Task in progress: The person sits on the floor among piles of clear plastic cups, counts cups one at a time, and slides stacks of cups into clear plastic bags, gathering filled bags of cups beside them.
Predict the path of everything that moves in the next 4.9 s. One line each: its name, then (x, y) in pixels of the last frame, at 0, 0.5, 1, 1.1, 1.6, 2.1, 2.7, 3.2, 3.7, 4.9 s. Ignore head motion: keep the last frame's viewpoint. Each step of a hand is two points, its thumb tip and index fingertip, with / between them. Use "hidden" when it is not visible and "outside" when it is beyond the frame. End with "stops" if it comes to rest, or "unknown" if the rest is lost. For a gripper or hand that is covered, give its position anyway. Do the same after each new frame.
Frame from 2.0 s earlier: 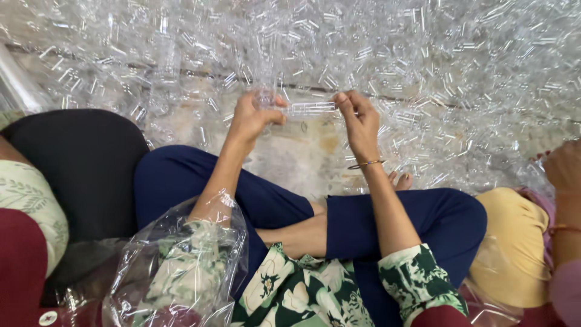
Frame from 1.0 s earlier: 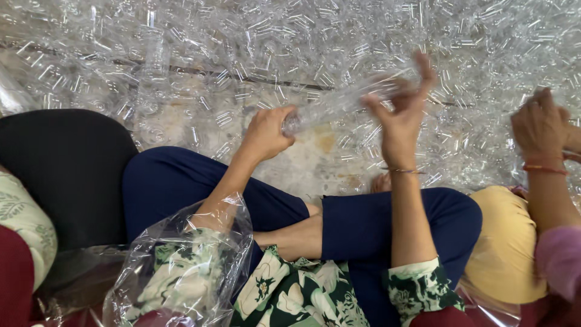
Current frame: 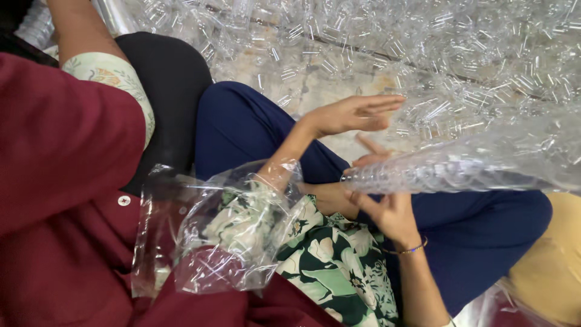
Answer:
stack of clear plastic cups: (463, 168) (436, 234) (451, 281) (456, 283) (356, 207) (352, 186) (280, 185) (322, 248) (347, 240) (347, 240)
clear plastic bag: (218, 227) (255, 214) (320, 163) (314, 170) (317, 165) (306, 127) (344, 220) (371, 292) (362, 276) (369, 270)
left hand: (383, 127)/(399, 98) (403, 130)/(414, 118) (357, 193)/(371, 176) (343, 196)/(359, 181) (320, 149)/(350, 119) (327, 158)/(373, 125) outside outside outside (376, 133)/(374, 116)
right hand: (348, 197)/(351, 173) (345, 226)/(347, 205) (384, 200)/(400, 187) (390, 201)/(407, 187) (390, 237)/(399, 204) (382, 249)/(396, 217) (343, 250)/(343, 224) outside (523, 202)/(523, 189) (434, 112)/(438, 84)

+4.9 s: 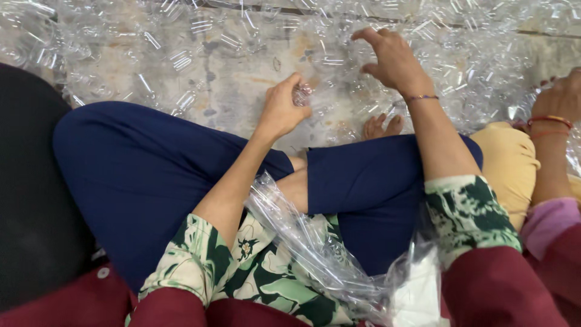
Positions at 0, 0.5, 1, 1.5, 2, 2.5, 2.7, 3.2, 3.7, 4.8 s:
stack of clear plastic cups: (302, 93) (304, 95) (274, 77) (271, 77) (264, 73) (246, 67) (234, 66) (282, 84) (318, 83) (277, 65)
clear plastic cup: hidden hidden hidden hidden hidden hidden hidden (362, 51) (361, 69) hidden
left hand: (309, 108)/(302, 89) (308, 108)/(306, 89) (287, 90)/(276, 74) (291, 91)/(284, 72) (284, 90)/(280, 71) (268, 77)/(260, 61) (260, 74)/(250, 58) (293, 103)/(290, 79) (286, 104)/(295, 77) (289, 92)/(281, 70)
right hand: (363, 68)/(361, 36) (337, 108)/(328, 86) (326, 114)/(310, 101) (322, 87)/(325, 81) (344, 99)/(346, 76) (329, 96)/(317, 83) (338, 62)/(343, 48) (370, 46)/(393, 22) (351, 74)/(363, 51) (332, 104)/(337, 74)

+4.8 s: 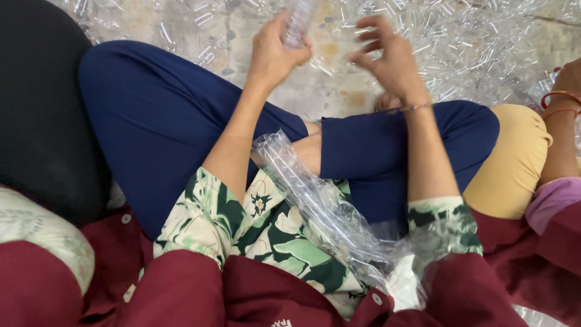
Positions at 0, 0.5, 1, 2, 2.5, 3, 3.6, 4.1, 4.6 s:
clear plastic bag: (340, 225) (340, 225) (340, 225) (340, 225) (340, 225) (340, 225) (341, 216) (391, 225) (398, 241)
stack of clear plastic cups: (299, 20) (280, 19) (256, 6) outside (341, 31) (296, 38) (494, 136) (500, 224) (385, 223)
clear plastic cup: hidden hidden hidden (356, 29) (462, 2) hidden hidden hidden hidden
left hand: (309, 50)/(302, 26) (297, 31)/(286, 18) (284, 25)/(274, 14) (311, 26)/(300, 12) (307, 63)/(312, 38) (349, 79)/(327, 23) (449, 307)/(455, 268) (406, 246)/(425, 246) (404, 279)/(459, 243)
right hand: (349, 68)/(356, 36) (336, 59)/(339, 22) (341, 54)/(349, 35) (351, 38)/outside (450, 6)/outside (301, 102)/(332, 48) (491, 150)/(519, 135) (470, 251)/(486, 226) (440, 270)/(449, 244)

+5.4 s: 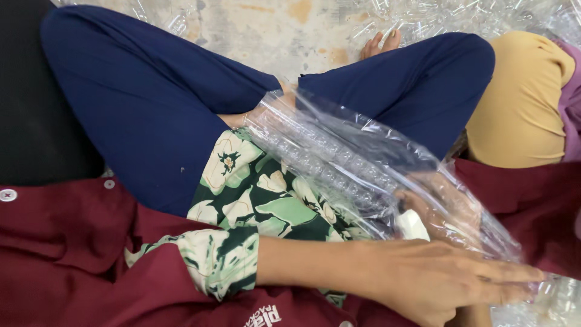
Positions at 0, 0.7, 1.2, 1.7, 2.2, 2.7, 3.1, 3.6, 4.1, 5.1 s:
clear plastic bag: (381, 173) (340, 162) (319, 127) stops
stack of clear plastic cups: hidden hidden (311, 15) (243, 3) (260, 1) (291, 15) (282, 6) outside outside outside
left hand: (458, 304)/(545, 298) (381, 145)/(401, 99) (323, 34)/(311, 6) (251, 9)/outside (259, 11)/outside (297, 34)/(300, 20) (279, 14)/(286, 5) (277, 8)/outside outside outside
right hand: (404, 196)/(409, 181) (404, 2)/outside (338, 0)/outside (273, 24)/outside outside outside outside outside outside outside

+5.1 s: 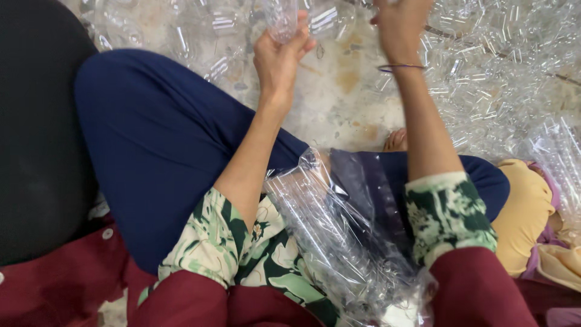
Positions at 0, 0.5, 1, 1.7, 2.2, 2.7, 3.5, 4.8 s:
stack of clear plastic cups: (282, 18) (281, 22) (285, 22) (326, 41) (328, 28) (313, 27) (292, 21) (280, 16)
left hand: (304, 30)/(304, 15) (301, 27)/(300, 12) (305, 28)/(302, 12) (307, 59)/(314, 58) (311, 59)/(319, 51) (323, 52)/(325, 42) (304, 42)/(299, 32) (289, 33)/(286, 24)
right hand: outside/(378, 2) (346, 17)/(358, 11) (386, 2)/outside (423, 26)/outside (432, 21)/(442, 10) (409, 23)/(415, 16) (340, 59)/(335, 26) (335, 129)/(329, 115)

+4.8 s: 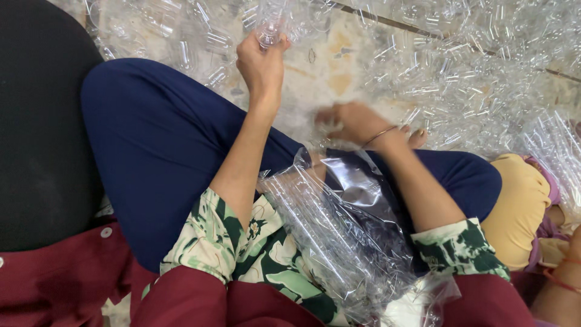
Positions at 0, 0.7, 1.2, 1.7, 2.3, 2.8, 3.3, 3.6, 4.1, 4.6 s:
clear plastic bag: (343, 232) (343, 232) (343, 232) (343, 232) (343, 232) (343, 232) (343, 232) (332, 237) (335, 252) (336, 240)
stack of clear plastic cups: (271, 22) (303, 28) (283, 18) (297, 18) (341, 32) (353, 45) (506, 198) (520, 295) (358, 310) (367, 256)
left hand: (280, 37)/(277, 29) (311, 44)/(308, 39) (305, 37)/(308, 28) (311, 39)/(312, 29) (300, 62)/(307, 59) (325, 67)/(316, 21) (357, 191)/(370, 175) outside (350, 309)/(395, 296) outside
right hand: (328, 127)/(322, 114) (333, 41)/(356, 20) (386, 37)/(397, 34) (388, 16)/(383, 21) outside (311, 75)/(317, 61) (448, 201)/(456, 191) (434, 278)/(448, 267) outside/(391, 294) outside/(397, 299)

